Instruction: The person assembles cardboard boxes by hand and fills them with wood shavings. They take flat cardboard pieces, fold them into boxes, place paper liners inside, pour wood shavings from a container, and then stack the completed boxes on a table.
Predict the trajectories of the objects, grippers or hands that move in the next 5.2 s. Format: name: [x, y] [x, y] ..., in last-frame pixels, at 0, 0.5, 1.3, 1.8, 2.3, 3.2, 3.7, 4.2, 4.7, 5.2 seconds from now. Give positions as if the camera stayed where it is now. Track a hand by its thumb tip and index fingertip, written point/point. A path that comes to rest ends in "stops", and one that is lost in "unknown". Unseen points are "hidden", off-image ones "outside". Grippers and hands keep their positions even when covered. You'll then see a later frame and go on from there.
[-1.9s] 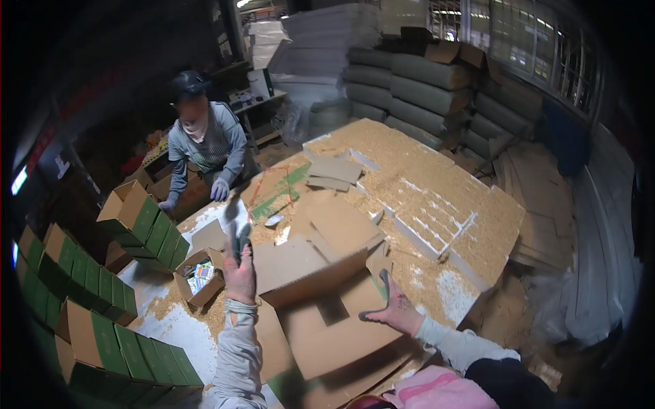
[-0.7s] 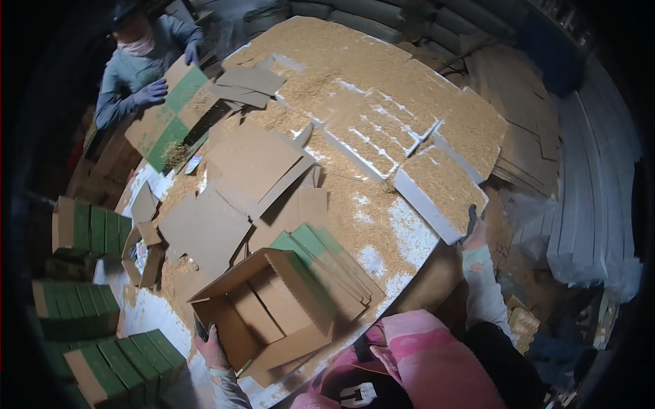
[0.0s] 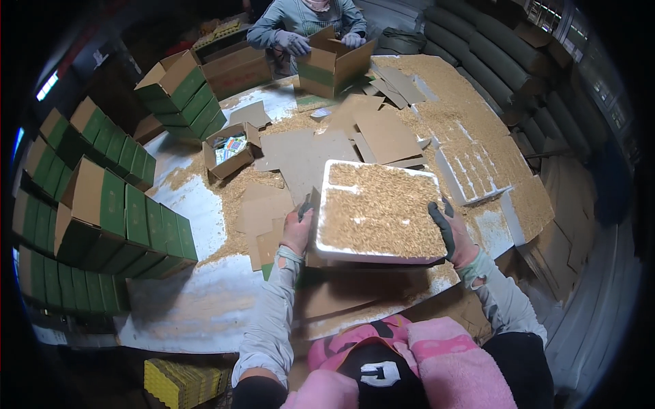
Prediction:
green and brown cardboard box: [343, 271] [374, 219] [375, 226] [375, 226] [375, 226] [380, 230] [282, 177] [59, 222] [63, 205] [63, 205]
foam tray of wood shavings: [379, 212] [366, 227] [371, 231] [371, 231] [371, 231] hidden hidden hidden hidden hidden
cardboard liner sheet: [389, 135] [389, 135] [399, 142] [415, 117] [438, 125] [376, 236] [297, 173] hidden hidden hidden
bunch of colorful cards: hidden hidden [264, 149] [256, 150] [382, 215] [302, 243] [171, 239] hidden hidden hidden
green and brown cardboard box: hidden [292, 271] [292, 271] [292, 271] [292, 271] [292, 271] [292, 271] [292, 271] [319, 258] [327, 212]
left hand: [305, 211]/[303, 207] [324, 219]/[317, 207] [267, 158]/[262, 150] [256, 152]/[250, 147] [378, 226]/[374, 194] [306, 246]/[304, 234] [168, 269]/[164, 245] [71, 260]/[71, 255] [257, 269]/[249, 267] [229, 263]/[235, 267]
right hand: [427, 209]/[419, 197] [418, 231]/[426, 214] [426, 148]/[426, 150] [456, 135]/[453, 131] [490, 164]/[489, 156] [439, 236]/[433, 218] [352, 192]/[344, 180] [73, 178]/[90, 163] [340, 231]/[345, 205] [366, 240]/[360, 228]

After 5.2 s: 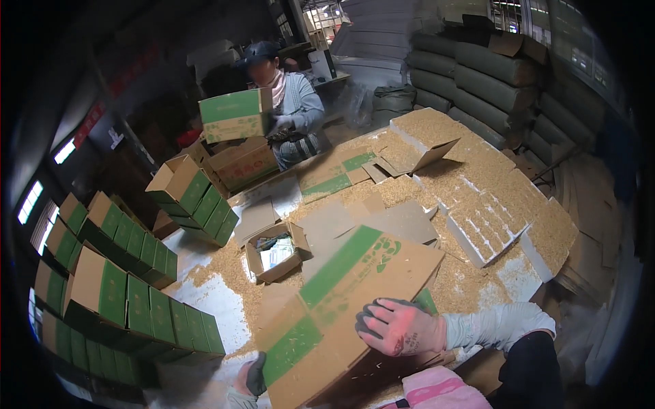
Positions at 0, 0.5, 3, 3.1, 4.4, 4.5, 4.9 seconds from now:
green and brown cardboard box: [343, 312] [351, 336] [365, 325] [366, 326] [375, 327] [377, 325] [394, 306]
foam tray of wood shavings: [481, 220] [481, 220] [444, 227] [432, 232] [395, 311] stops
left hand: [259, 355]/[265, 357] [298, 343]/[302, 334] [313, 317]/[306, 315] [317, 312]/[309, 312] [308, 319]/[310, 316] [310, 318]/[312, 315] [334, 310]/[328, 303]
right hand: [376, 339]/[369, 330] [392, 338]/[380, 329] [483, 242]/[480, 231] [478, 246]/[473, 234] [437, 314]/[439, 288] [432, 322]/[427, 301] [459, 281]/[460, 269]

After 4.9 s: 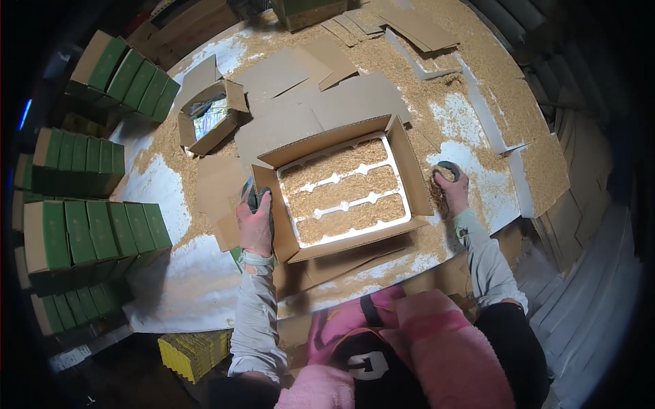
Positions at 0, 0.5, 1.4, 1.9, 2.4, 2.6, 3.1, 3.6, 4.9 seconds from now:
green and brown cardboard box: [343, 192] [338, 189] [345, 219] [337, 186] [353, 189] [330, 188] hidden [27, 245] [27, 245]
cardboard liner sheet: [358, 105] [358, 105] [326, 129] [339, 187] [356, 193] [340, 187] hidden hidden hidden
green and brown cardboard box: [317, 268] [317, 268] [317, 268] [317, 268] [317, 268] [317, 268] [317, 268] [317, 268] [350, 210]
left hand: [266, 193]/[260, 181] [264, 189]/[257, 176] [276, 205]/[253, 173] [276, 194]/[257, 168] [319, 204]/[300, 194] [298, 206]/[284, 199] [50, 285]/[49, 277] [122, 260]/[120, 251] [293, 232]/[307, 212]
right hand: [432, 175]/[436, 161] [395, 155]/[393, 144] [422, 146]/[415, 115] [378, 164]/[380, 147] [397, 192]/[397, 166] [376, 187]/[379, 152] unknown

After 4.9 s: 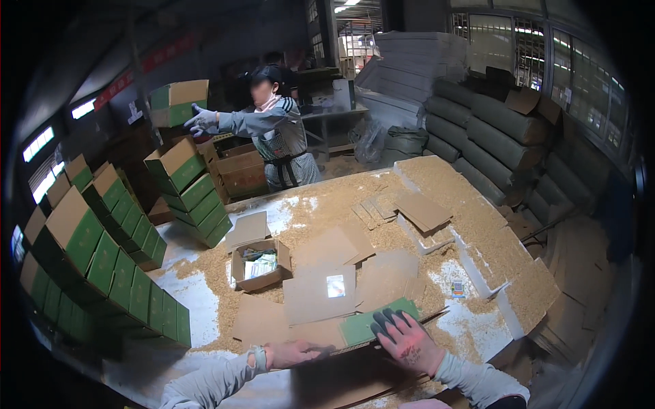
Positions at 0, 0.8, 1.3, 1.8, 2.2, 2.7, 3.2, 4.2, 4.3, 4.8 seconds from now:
green and brown cardboard box: [363, 348] [369, 331] [369, 341] [347, 346] [365, 346] [374, 357] [407, 332] stops
foam tray of wood shavings: [529, 297] [529, 297] [529, 297] [529, 297] [513, 318] [388, 293] [402, 336] stops
left hand: [321, 356]/[331, 347] [383, 339]/[397, 323] [334, 358]/[313, 323] [303, 332]/[294, 322] [314, 342]/[304, 328] [343, 322]/[336, 313] [365, 322]/[357, 308] [375, 275]/[374, 265] [374, 264]/[372, 259] [366, 275]/[366, 268]
right hand: [388, 343]/[380, 332] [412, 363]/[419, 316] [418, 321]/[415, 310] [502, 305]/[514, 298] [530, 332]/[532, 333] [437, 315]/[431, 299] [435, 336]/[445, 318] [437, 315]/[431, 298] [451, 308]/[450, 286] [463, 362]/[463, 345]

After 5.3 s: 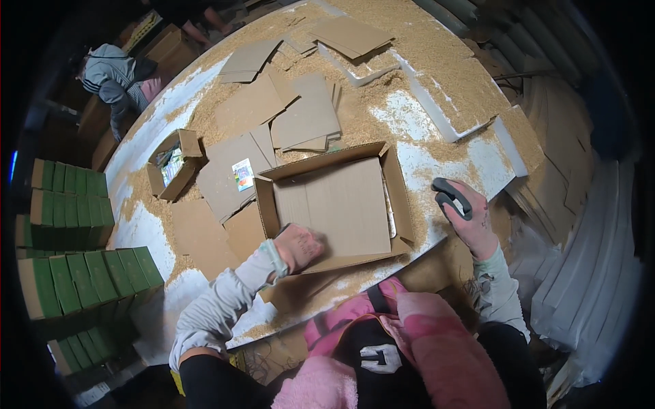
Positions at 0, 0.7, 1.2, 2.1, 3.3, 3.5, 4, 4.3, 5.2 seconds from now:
green and brown cardboard box: [63, 283] [63, 283] [63, 283] [57, 244] hidden hidden hidden hidden hidden
green and brown cardboard box: [36, 288] [36, 288] [42, 280] [37, 252] hidden hidden hidden hidden hidden
green and brown cardboard box: [333, 210] [303, 196] hidden hidden hidden hidden hidden hidden hidden
cardboard liner sheet: [333, 210] [302, 202] hidden hidden hidden hidden hidden hidden hidden
stack of green boxes: [118, 273] [118, 273] [118, 273] [91, 254] hidden hidden [91, 247] stops
green and brown cardboard box: [351, 198] [351, 198] [351, 198] [351, 198] [298, 232] [263, 215] [295, 231] [324, 215] [309, 217]
left hand: [316, 253]/[313, 250] [266, 225]/[251, 207] [54, 333]/[51, 323] [64, 314]/[64, 308] [221, 268]/[218, 260] [188, 250]/[194, 245] [226, 246]/[230, 232] [315, 228]/[343, 206] [274, 279]/[263, 267]
right hand: [444, 204]/[442, 184] [352, 184]/[349, 160] unknown

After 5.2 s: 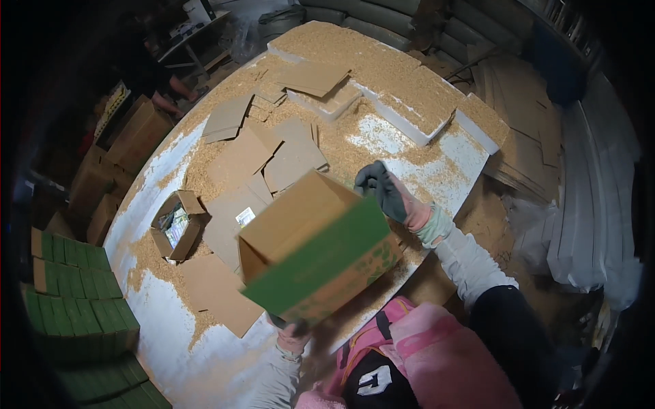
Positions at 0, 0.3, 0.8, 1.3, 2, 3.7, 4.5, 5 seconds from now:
green and brown cardboard box: [319, 251] [315, 262] [310, 271] [309, 278] [351, 271] [343, 223] [298, 179] [167, 312]
foam tray of wood shavings: [417, 109] [417, 109] [417, 109] [412, 121] [320, 221] hidden hidden hidden
cardboard liner sheet: [295, 153] [295, 153] [295, 153] [295, 153] [295, 153] [346, 229] [241, 287] [192, 311]
left hand: [302, 315]/[290, 304] [261, 289]/[252, 284] [267, 290]/[240, 282] [259, 307]/[246, 303] [278, 245]/[273, 239] [282, 255]/[278, 244] [212, 323]/[202, 340] [247, 195]/[225, 194]
right hand: [367, 187]/[355, 188] [346, 199]/[344, 188] [391, 127]/[390, 113] [435, 125]/[452, 124] [364, 186]/[354, 177] [389, 212]/[362, 196] [348, 171]/[338, 175] [194, 285]/[193, 275]

